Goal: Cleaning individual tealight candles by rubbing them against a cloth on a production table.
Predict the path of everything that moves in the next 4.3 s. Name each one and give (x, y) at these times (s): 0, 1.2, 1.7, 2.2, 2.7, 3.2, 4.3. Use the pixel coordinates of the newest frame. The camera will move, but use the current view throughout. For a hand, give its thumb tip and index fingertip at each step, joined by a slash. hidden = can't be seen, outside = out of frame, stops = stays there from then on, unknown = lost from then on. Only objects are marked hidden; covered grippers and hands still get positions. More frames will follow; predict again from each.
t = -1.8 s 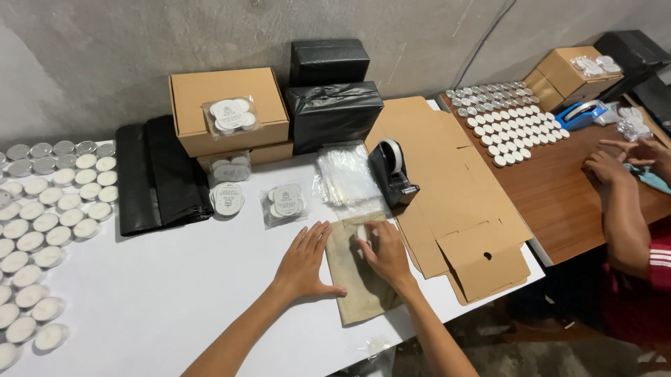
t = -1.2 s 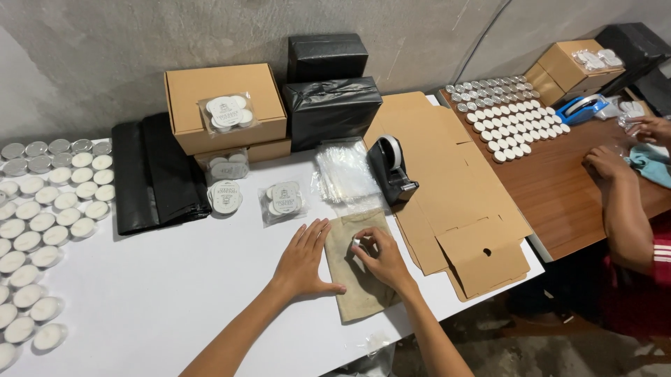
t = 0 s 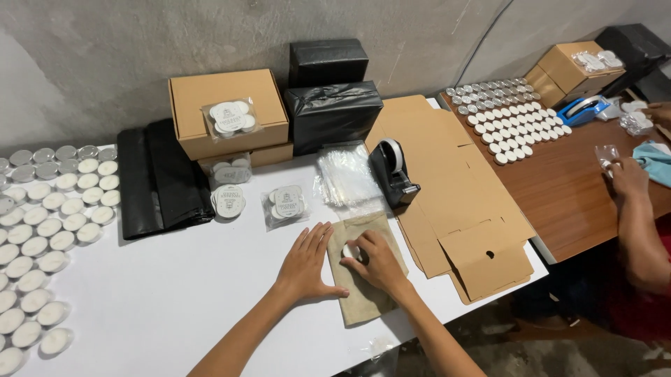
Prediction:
white tealight candle: (349, 251) (365, 254) (372, 247) (355, 247) (351, 248) (367, 271) (353, 243)
right hand: (343, 258)/(350, 245) (366, 263)/(362, 243) (373, 257)/(374, 238) (349, 254)/(359, 245) (344, 256)/(357, 247) (356, 280)/(374, 271) (348, 249)/(357, 241)

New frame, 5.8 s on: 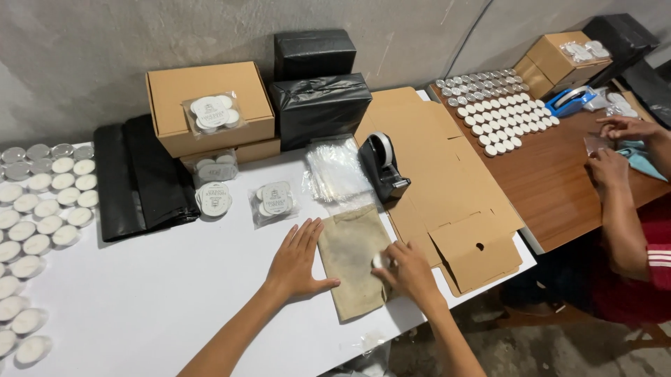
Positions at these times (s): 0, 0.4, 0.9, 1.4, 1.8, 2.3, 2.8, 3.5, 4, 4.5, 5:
white tealight candle: (380, 261) (371, 260) (352, 233) (352, 234) (323, 244) (292, 258) stops
left hand: (343, 285)/(323, 228) (344, 287)/(323, 228) (327, 268)/(316, 240) (174, 279)/(157, 271) (171, 275)/(160, 271) stops
right hand: (374, 271)/(385, 261) (366, 269)/(376, 262) (347, 245)/(347, 227) (341, 251)/(344, 226) (322, 259)/(316, 237) (316, 232)/(313, 219) (354, 208)/(355, 202) (352, 194)/(356, 193) (352, 201)/(352, 199) (359, 200)/(359, 200) (359, 198)/(357, 196)

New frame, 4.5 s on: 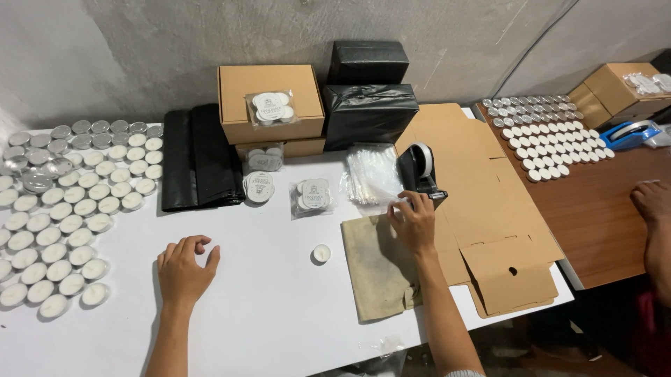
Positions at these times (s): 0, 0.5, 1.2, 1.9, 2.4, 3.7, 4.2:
clear plastic bag: hidden hidden (380, 180) (389, 179) (409, 194) (257, 251) (255, 238)
left hand: (214, 249)/(206, 246) (215, 249)/(206, 246) (214, 249)/(206, 245) (215, 249)/(206, 246) (214, 249)/(206, 246) (270, 269)/(268, 252) (260, 274)/(258, 261)
right hand: (393, 207)/(393, 207) (394, 205)/(391, 203) (390, 203)/(393, 202) (415, 197)/(409, 196) (449, 187)/(450, 187) (308, 260)/(308, 239) (313, 259)/(308, 233)

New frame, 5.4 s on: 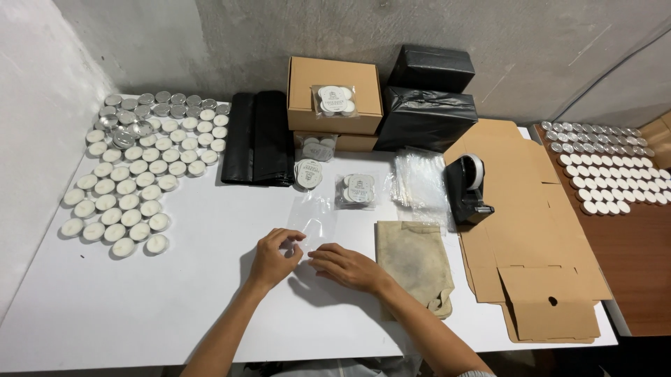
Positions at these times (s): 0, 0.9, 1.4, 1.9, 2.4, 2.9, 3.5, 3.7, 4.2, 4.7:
white tealight candle: hidden hidden (322, 245) (318, 241) (317, 235) (313, 232) (313, 229) (312, 230) (321, 225) (323, 221)
clear plastic bag: (312, 220) (310, 223) (301, 220) (304, 218) (311, 221) (312, 218) (308, 223) (310, 226) (313, 234) (313, 236)
left hand: (297, 247)/(303, 240) (310, 250)/(310, 246) (307, 250)/(308, 246) (303, 249)/(307, 244) (310, 255)/(312, 249) (303, 249)/(302, 236) (302, 255)/(301, 256) (303, 252)/(300, 222) (310, 260)/(301, 223) (308, 263)/(300, 225)
right hand: (316, 271)/(309, 261) (319, 257)/(318, 251) (324, 253)/(323, 243) (324, 248)/(321, 235) (326, 254)/(325, 232) (318, 259)/(318, 240) (312, 264)/(314, 240) (311, 266)/(311, 240) (317, 257)/(320, 234) (323, 250)/(327, 230)

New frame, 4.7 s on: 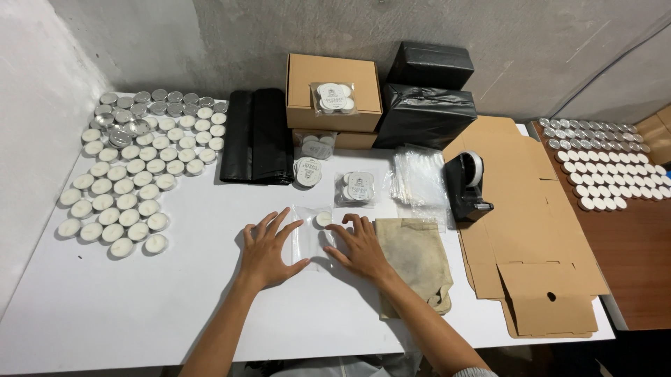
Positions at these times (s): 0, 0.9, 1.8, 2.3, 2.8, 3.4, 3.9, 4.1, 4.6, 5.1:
white tealight candle: hidden hidden (210, 188) (273, 181) (397, 242) (394, 247) (404, 245) (421, 235) (418, 240) (413, 241)
left hand: (309, 261)/(302, 223) (303, 261)/(299, 225) (217, 191)/(208, 185) (279, 189)/(263, 172) (399, 254)/(399, 231) (406, 285)/(393, 220) (404, 289)/(391, 219) stops
right hand: (325, 248)/(328, 228) (322, 253)/(320, 222) (323, 250)/(330, 217) (410, 234)/(411, 229) (411, 237)/(423, 232) (387, 252)/(394, 242) (400, 250)/(409, 243) (416, 238)/(426, 233) (412, 244)/(423, 240) (407, 245)/(419, 240)

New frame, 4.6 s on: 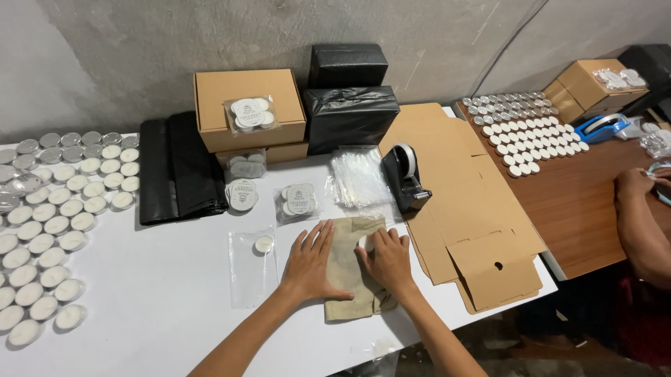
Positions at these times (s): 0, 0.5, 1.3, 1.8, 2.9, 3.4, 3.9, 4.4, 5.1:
white tealight candle: (365, 243) (360, 245) (350, 247) (349, 255) (354, 254) (361, 240) (349, 238) (349, 253) (358, 236)
right hand: (360, 249)/(371, 242) (355, 251)/(366, 243) (347, 252)/(356, 244) (345, 263)/(351, 253) (353, 262)/(356, 251) (361, 246)/(369, 237) (346, 241)/(355, 239) (345, 261)/(354, 250) (356, 242)/(367, 233)

